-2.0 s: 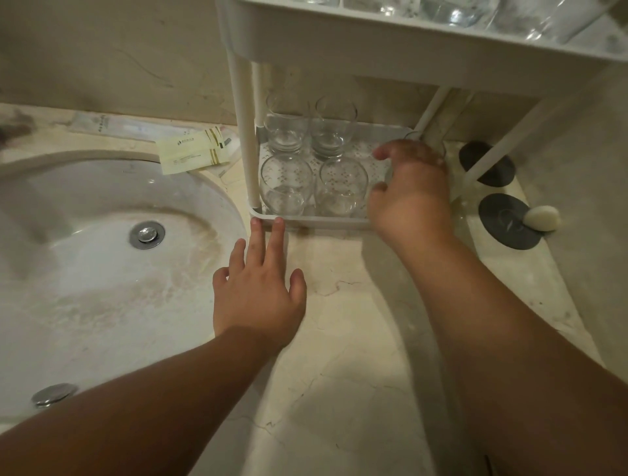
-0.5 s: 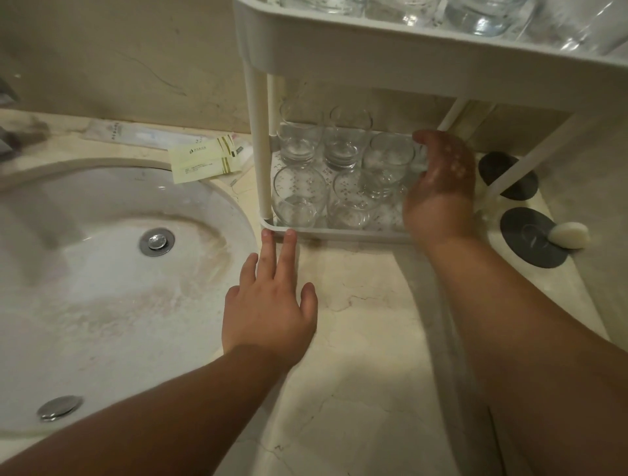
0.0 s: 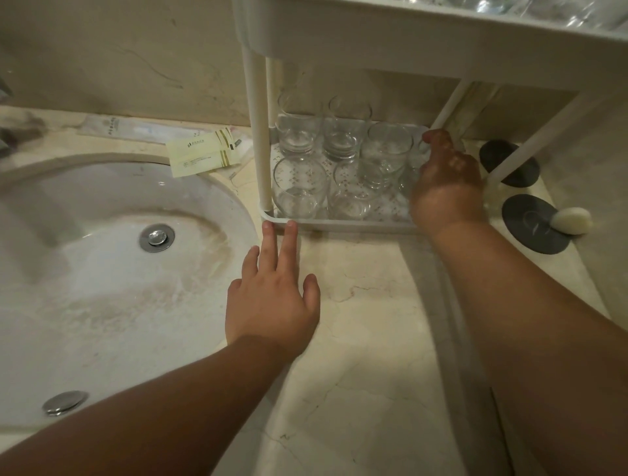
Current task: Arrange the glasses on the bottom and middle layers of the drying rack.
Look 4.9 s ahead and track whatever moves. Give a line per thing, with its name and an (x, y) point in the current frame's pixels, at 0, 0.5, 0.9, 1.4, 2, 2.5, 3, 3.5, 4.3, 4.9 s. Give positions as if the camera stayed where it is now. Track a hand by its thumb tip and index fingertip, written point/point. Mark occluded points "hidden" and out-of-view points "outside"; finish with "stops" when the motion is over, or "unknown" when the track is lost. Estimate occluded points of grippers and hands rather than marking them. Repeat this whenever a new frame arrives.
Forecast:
clear glass with thick base: (346, 129) (346, 129) (346, 129) (346, 129) (346, 129) (341, 128) (344, 140) (350, 152) (356, 152) (356, 152)
wide clear glass: (384, 156) (384, 156) (384, 156) (377, 155) (398, 154) hidden hidden hidden (403, 148) (402, 147)
short clear glass: (416, 169) (403, 190) (398, 191) (401, 200) stops
right hand: (435, 174)/(426, 134) (419, 201)/(412, 151) (406, 197)/(399, 159) (388, 142)/(374, 144) (404, 148)/(406, 162) (362, 132)/(335, 115) (356, 132)/(338, 132) (355, 141)/(347, 150) (395, 139)/(408, 159) (327, 121)/(313, 97)

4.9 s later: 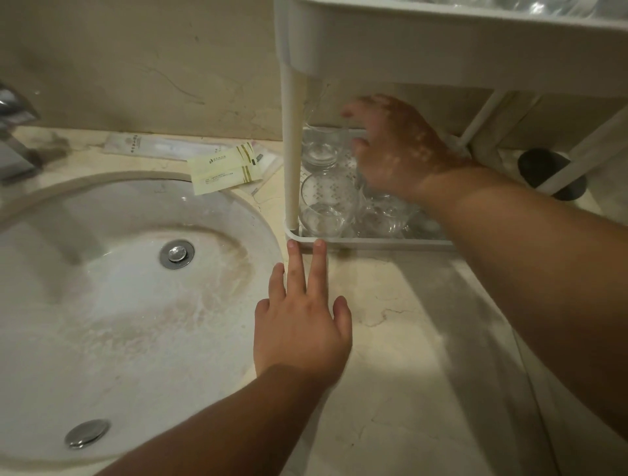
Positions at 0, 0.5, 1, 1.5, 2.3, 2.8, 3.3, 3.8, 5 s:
tall clear glass: (321, 137) (321, 154) (327, 163) (331, 164) (331, 164) (331, 164) (331, 164) hidden hidden
left hand: (342, 295)/(317, 241) (342, 296)/(317, 240) (341, 296)/(316, 240) (341, 296)/(317, 240) (337, 297)/(314, 241) (305, 328)/(275, 237) unknown
right hand: (356, 136)/(341, 110) (333, 134)/(329, 148) (333, 145)/(335, 161) (405, 118)/(416, 107) (428, 162)/(448, 145) (471, 239)/(496, 187) outside outside outside

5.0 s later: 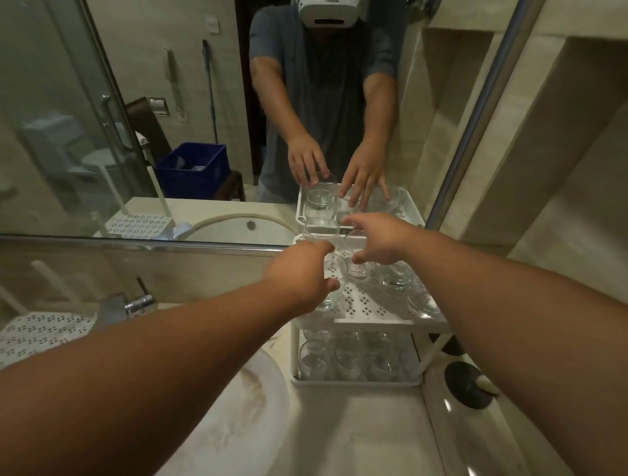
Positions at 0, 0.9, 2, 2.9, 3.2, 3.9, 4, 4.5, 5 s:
slim clear glass: (357, 255) (366, 244) (366, 244) (373, 246) (406, 251) (415, 236) stops
clear glass with bluish base: (396, 272) (398, 270) (378, 289) stops
rounded clear tumbler: (426, 299) (426, 299) (423, 295) (408, 288) (408, 288) (408, 288) (408, 288) (408, 288) (415, 296)
left hand: (338, 278)/(331, 239) (339, 281)/(346, 245) (338, 282)/(345, 247) (339, 278)/(348, 242) (339, 276)/(353, 242) (333, 289)/(346, 252) (330, 293)/(343, 255) (329, 297)/(344, 259) (367, 294)/(358, 254)
right hand: (349, 260)/(341, 218) (380, 268)/(384, 213) (427, 294)/(419, 254) (366, 248)/(357, 222) (398, 249)/(387, 223) (330, 236)/(316, 208) (323, 243)/(310, 212) (335, 241)/(332, 214) (419, 281)/(412, 274)

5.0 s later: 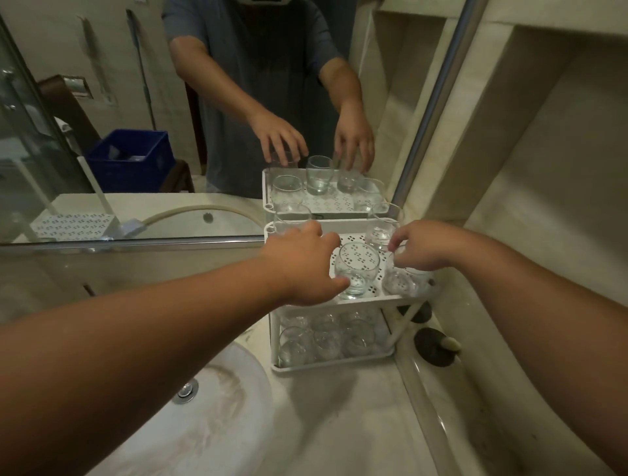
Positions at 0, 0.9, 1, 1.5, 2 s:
clear glass with bluish base: (356, 269) (351, 271) (351, 271) (350, 262) (346, 252)
rounded clear tumbler: (404, 271) (399, 280) stops
left hand: (350, 275)/(335, 237) (300, 230)/(295, 226) (297, 228)/(292, 224) (286, 233)/(290, 216) (269, 248)/(283, 200)
right hand: (394, 259)/(386, 252) (346, 273)/(331, 240) (347, 274)/(331, 240) (345, 265)/(332, 232) (344, 254)/(331, 221)

